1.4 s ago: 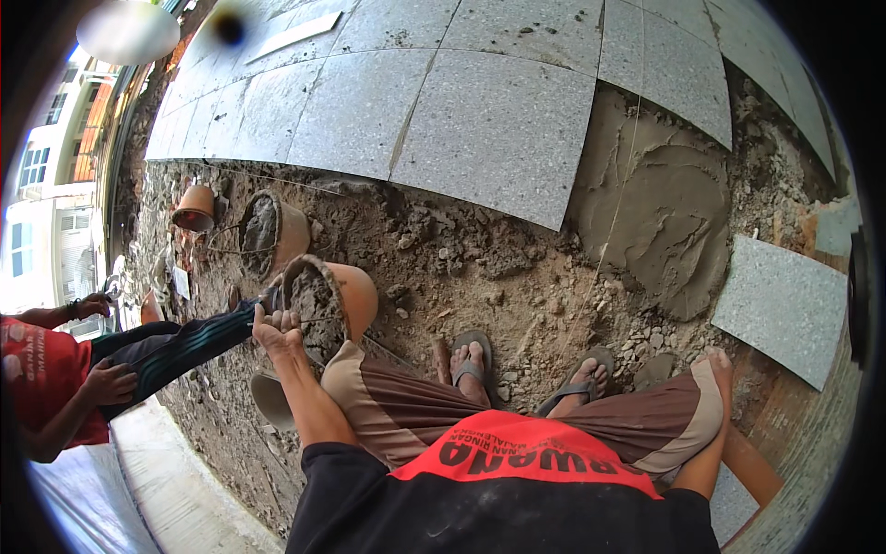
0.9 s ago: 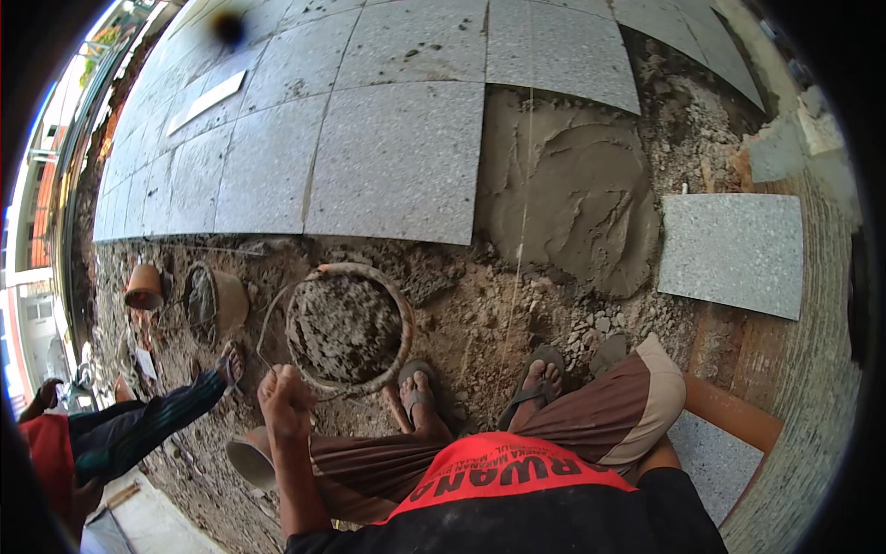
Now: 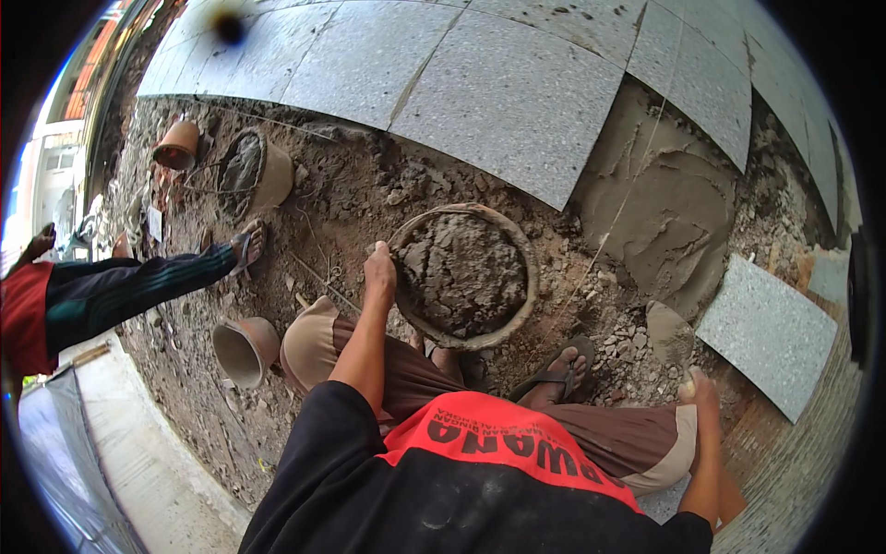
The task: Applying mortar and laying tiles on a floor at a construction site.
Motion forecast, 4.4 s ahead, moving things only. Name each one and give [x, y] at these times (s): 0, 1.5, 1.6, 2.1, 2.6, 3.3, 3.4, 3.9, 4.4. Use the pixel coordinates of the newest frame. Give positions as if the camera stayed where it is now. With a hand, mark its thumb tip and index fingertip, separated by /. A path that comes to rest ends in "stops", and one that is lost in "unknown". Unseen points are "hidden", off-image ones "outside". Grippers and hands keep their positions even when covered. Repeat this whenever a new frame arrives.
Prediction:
tan mortar bucket with wire handle: [462, 276] [462, 280] [457, 280] [487, 276] [502, 273] [503, 272] [495, 266] [462, 271] [466, 273]
wooden-handled steel trowel: [673, 342] [627, 272] [684, 241] [640, 282] [503, 338] [507, 331] [505, 326] [674, 308] [673, 289]
left hand: [378, 239]/[391, 258] [375, 243]/[387, 255] [375, 241]/[387, 253] [412, 236]/[419, 237] [442, 232]/[451, 250] [429, 237]/[441, 249] [413, 235]/[423, 244] [379, 233]/[394, 243] [380, 228]/[392, 234]
right hand: [681, 385]/[685, 377] [637, 319]/[649, 317] [689, 285]/[698, 287] [662, 325]/[673, 314] [530, 352]/[536, 346] [525, 360]/[533, 354] [523, 361]/[533, 354] [654, 352]/[663, 359] [660, 320]/[665, 316]

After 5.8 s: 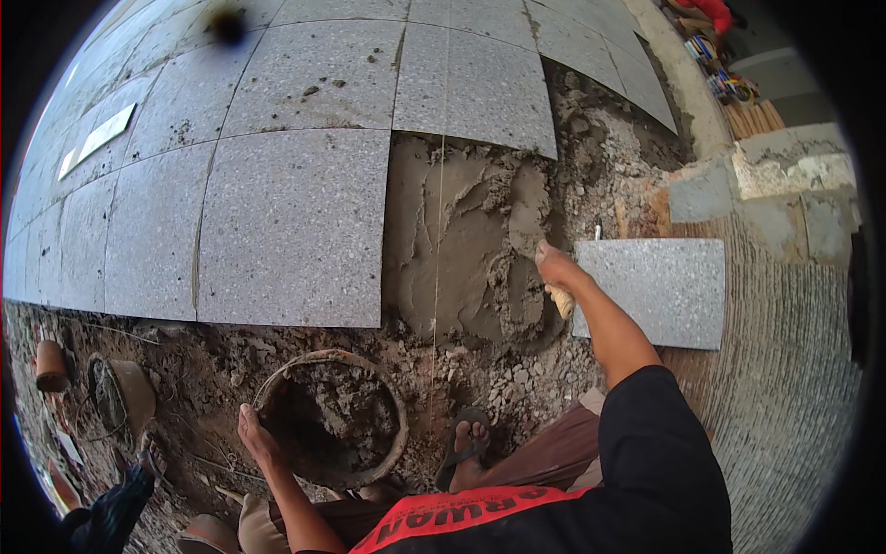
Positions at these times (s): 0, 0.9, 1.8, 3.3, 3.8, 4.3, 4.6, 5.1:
tan mortar bucket with wire handle: [332, 420] [325, 405] [309, 410] [352, 419] [350, 424] [357, 421] [329, 414] [338, 401]
wooden-handled steel trowel: [533, 242] [490, 330] [525, 186] [421, 373] [401, 399] [387, 456] [374, 450] [487, 329]
left hand: [241, 406]/[252, 402] [238, 390]/[247, 382] [230, 395]/[239, 395] [278, 381]/[288, 384] [271, 406]/[285, 408] [281, 410]/[297, 415] [243, 404]/[258, 402] [252, 396]/[268, 401]
right hand: [538, 255]/[539, 247] [497, 348]/[498, 343] [540, 204]/[535, 203] [463, 408]/[461, 396] [443, 430]/[441, 423] [402, 476]/[407, 464] [406, 477]/[417, 463] [497, 383]/[507, 377]

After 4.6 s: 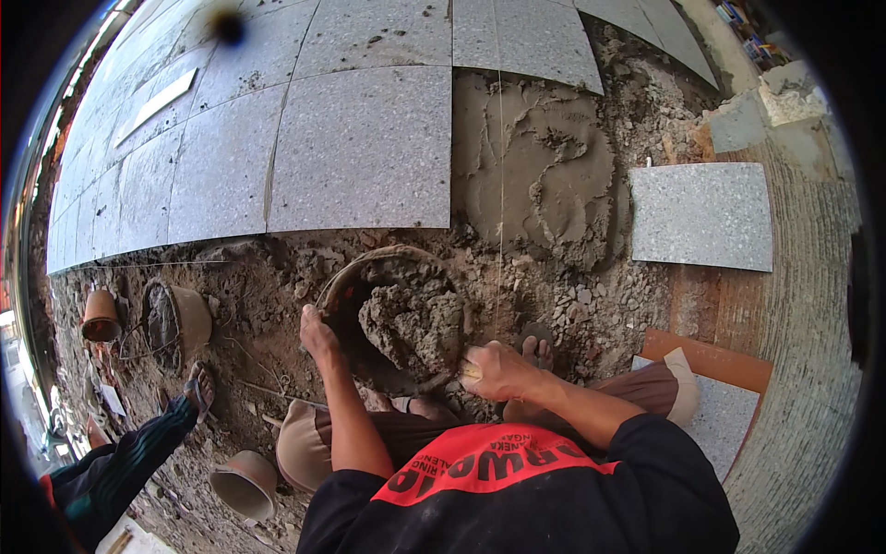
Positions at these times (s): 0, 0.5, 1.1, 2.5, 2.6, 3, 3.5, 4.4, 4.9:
tan mortar bucket with wire handle: [393, 320] [403, 307] [398, 317] [393, 314] [394, 313] [424, 303] [421, 310] [393, 322] [399, 319]
wooden-handled steel trowel: [438, 349] [552, 237] [547, 205] [593, 207] [594, 225] [545, 299] [466, 349] [458, 311] [508, 259]
left hand: [306, 306]/[321, 307] [316, 297]/[332, 306] [308, 291]/[322, 298] [307, 285]/[311, 284] [309, 284]/[310, 283] [356, 268]/[360, 282] [360, 271]/[364, 285] [311, 308]/[324, 317] [313, 304]/[325, 315]
right hand: [468, 379]/[480, 366] [562, 290]/[572, 287] [544, 206]/[547, 219] [591, 227]/[598, 232] [592, 239]/[593, 248] [572, 323]/[581, 314] [487, 355]/[489, 351] [483, 347]/[489, 337] [529, 278]/[527, 285]

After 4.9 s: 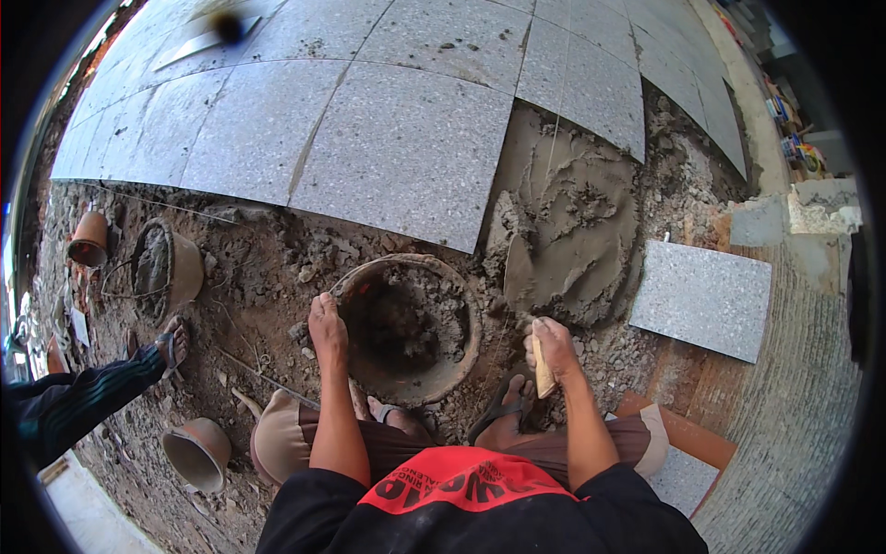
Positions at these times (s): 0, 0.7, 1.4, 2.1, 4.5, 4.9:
wooden-handled steel trowel: [525, 299] [526, 317] [545, 202] [547, 223] [548, 280] [617, 182]
left hand: [324, 292]/[332, 306] [328, 281]/[335, 296] [329, 283]/[333, 299] [327, 278]/[332, 295] [338, 287]/[320, 277] [342, 305]/[328, 274]
right hand: [540, 322]/[536, 328] [531, 348]/[540, 346] [549, 225]/[556, 227] [562, 245]/[568, 242] [561, 335]/[571, 330] [619, 211]/[627, 204]

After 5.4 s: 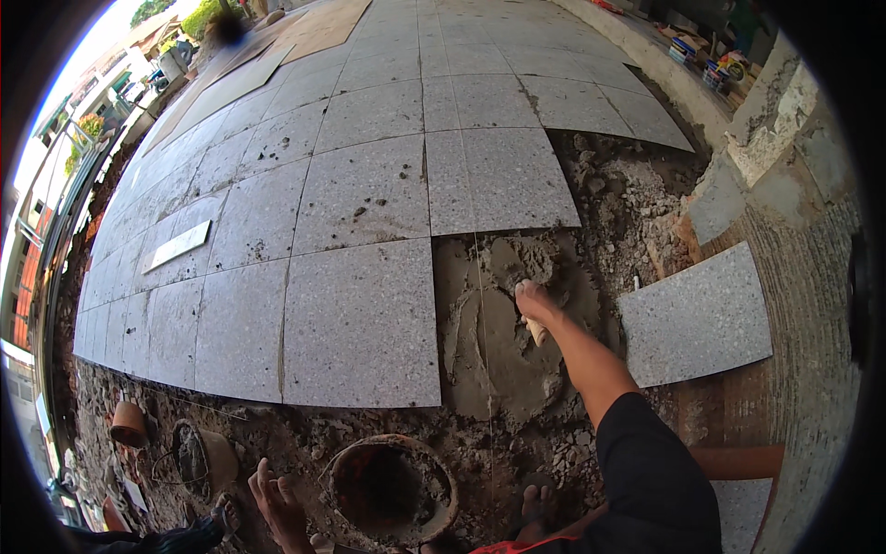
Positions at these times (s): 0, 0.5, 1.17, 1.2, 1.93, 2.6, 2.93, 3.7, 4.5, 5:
tan mortar bucket with wire handle: [392, 492] [392, 492] [392, 492] [392, 492] [392, 492] [392, 492] [392, 492] [392, 492] [395, 488] [412, 496]
wooden-handled steel trowel: [519, 283] [542, 263] [598, 262] [582, 265] [527, 279] [542, 281] [602, 294] [520, 349] [585, 356] [442, 447]
left hand: [281, 482]/[263, 460] [275, 504]/[260, 477] [269, 504]/[260, 485] [270, 504]/[260, 485] [281, 513]/[270, 487] [285, 508]/[278, 483] [286, 507]/[277, 486] [283, 509]/[273, 485] [341, 483]/[347, 487] [378, 483]/[373, 481]
right hand: [517, 287]/[520, 291] [557, 279]/[558, 276] [585, 280]/[594, 281] [586, 282]/[596, 284] [523, 273]/[523, 277] [538, 278]/[540, 290] [584, 307]/[585, 309] [538, 361]/[544, 358] [586, 371]/[594, 374] [449, 454]/[453, 452]

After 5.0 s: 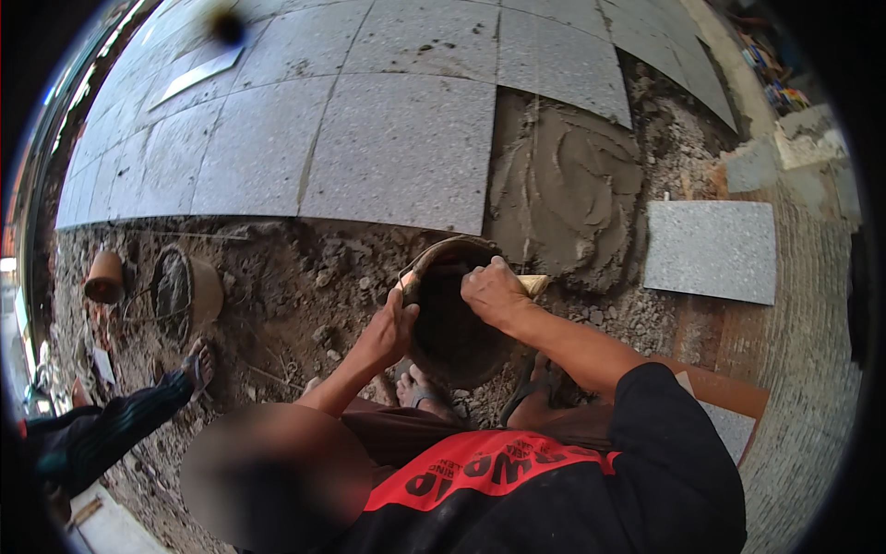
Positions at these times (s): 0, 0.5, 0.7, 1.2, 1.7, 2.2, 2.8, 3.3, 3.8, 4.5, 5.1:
tan mortar bucket with wire handle: [461, 312] [453, 324] [454, 324] [396, 309] [374, 319] [362, 327] [371, 321] [369, 323] [358, 326] [370, 315] [370, 315]
wooden-handled steel trowel: [478, 280] [506, 318] [479, 348] [465, 313] [528, 147] [505, 143] [515, 186] [507, 169] [498, 133] [581, 243] [541, 146]
left hand: [411, 302]/[400, 303] [426, 325]/[413, 322] [431, 324]/[415, 320] [323, 295]/[318, 306] [310, 300]/[304, 306] [299, 311]/[293, 319] [307, 303]/[303, 308] [307, 304]/[301, 310] [297, 304]/[291, 309] [504, 342]/[492, 324] [516, 351]/[512, 348]
right hand: [484, 289]/[486, 288] [532, 321]/[538, 315] [485, 374]/[490, 369] [491, 353]/[505, 345] [517, 163]/[524, 169] [506, 157]/[514, 160] [516, 196]/[522, 214] [514, 194]/[524, 199] [501, 146]/[504, 151] [603, 265]/[608, 257] [563, 157]/[565, 151]

